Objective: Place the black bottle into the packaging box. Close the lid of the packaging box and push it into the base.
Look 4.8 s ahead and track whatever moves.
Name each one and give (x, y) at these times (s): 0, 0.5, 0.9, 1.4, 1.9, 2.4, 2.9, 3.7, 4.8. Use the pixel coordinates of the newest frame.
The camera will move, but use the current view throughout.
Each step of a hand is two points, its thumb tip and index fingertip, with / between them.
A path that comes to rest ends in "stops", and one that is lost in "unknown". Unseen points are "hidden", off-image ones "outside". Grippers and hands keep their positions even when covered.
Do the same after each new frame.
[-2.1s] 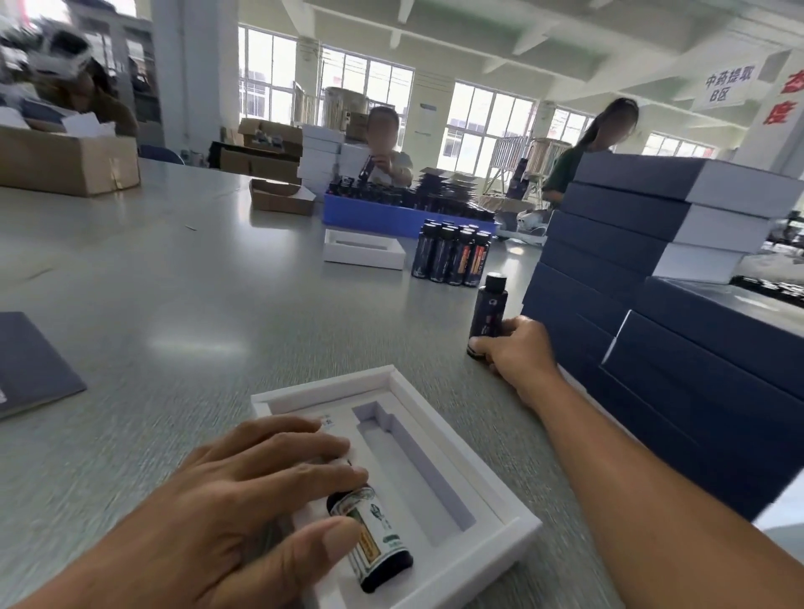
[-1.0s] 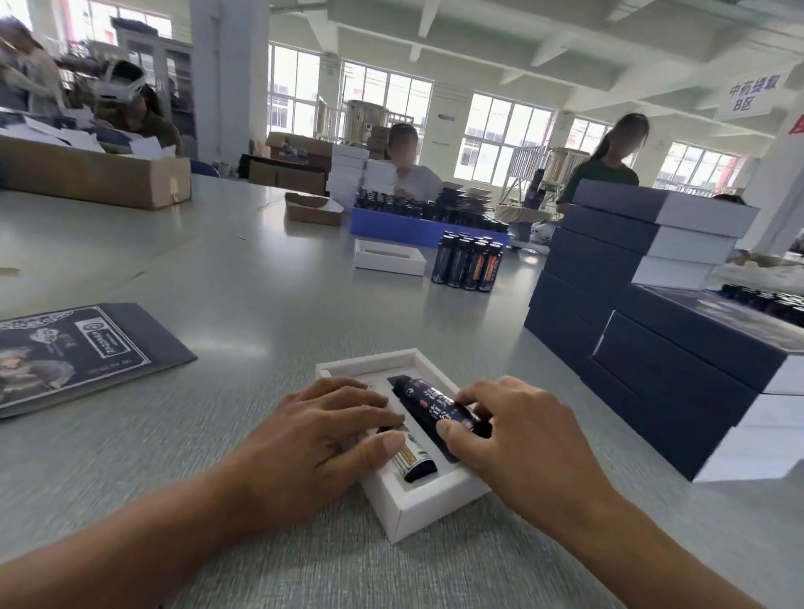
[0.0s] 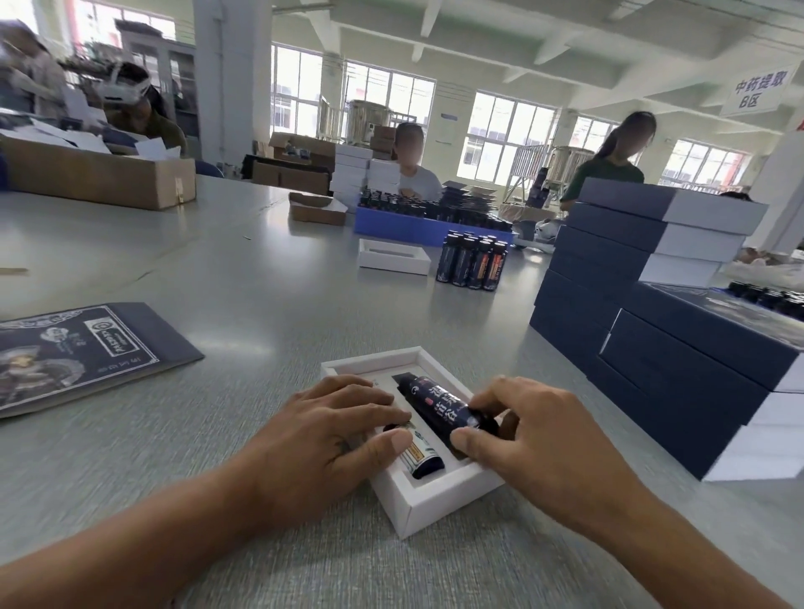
black bottle: (442, 407) (433, 407) (431, 407) (433, 409) (451, 420) (469, 417) (470, 417) (507, 408) (466, 440)
white box tray: (413, 439) (413, 439) (413, 439) (413, 439) (439, 447) (453, 449) (453, 448) (489, 437) (456, 483)
navy illustrated box sleeve: (82, 354) (82, 354) (82, 354) (82, 354) (104, 346) (316, 383) (309, 378) (287, 356) (303, 393)
left hand: (406, 431)/(416, 413) (406, 429)/(415, 414) (406, 428)/(416, 412) (407, 430)/(416, 413) (119, 349)/(78, 352) (280, 373)/(260, 342) (260, 345)/(250, 313) (214, 312)/(220, 300) (248, 337)/(239, 323)
right hand: (447, 435)/(461, 410) (432, 434)/(455, 416) (434, 431)/(436, 398) (441, 428)/(436, 403) (480, 449)/(475, 415) (475, 443)/(475, 421) (468, 442)/(476, 417) (508, 430)/(508, 397) (485, 460)/(475, 423)

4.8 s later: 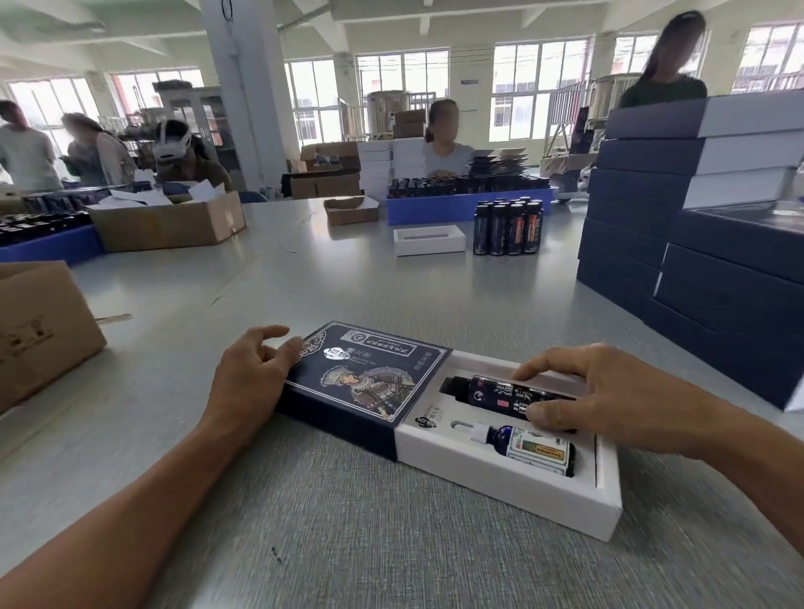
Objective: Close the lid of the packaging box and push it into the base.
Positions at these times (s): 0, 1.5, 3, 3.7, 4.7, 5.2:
black bottle: (505, 398) (441, 430) hidden hidden hidden hidden
white box tray: (505, 439) (422, 453) (432, 440) (433, 441) (762, 335) outside
navy illustrated box sleeve: (362, 380) (392, 362) (404, 392) (400, 388) (674, 250) outside
left hand: (299, 337)/(291, 326) (359, 351)/(351, 329) (345, 346)/(343, 335) (340, 342)/(340, 351) unknown
right hand: (524, 413)/(511, 381) (475, 541)/(444, 359) (476, 446)/(462, 387) (449, 457)/(450, 356) (795, 217)/(763, 253) outside

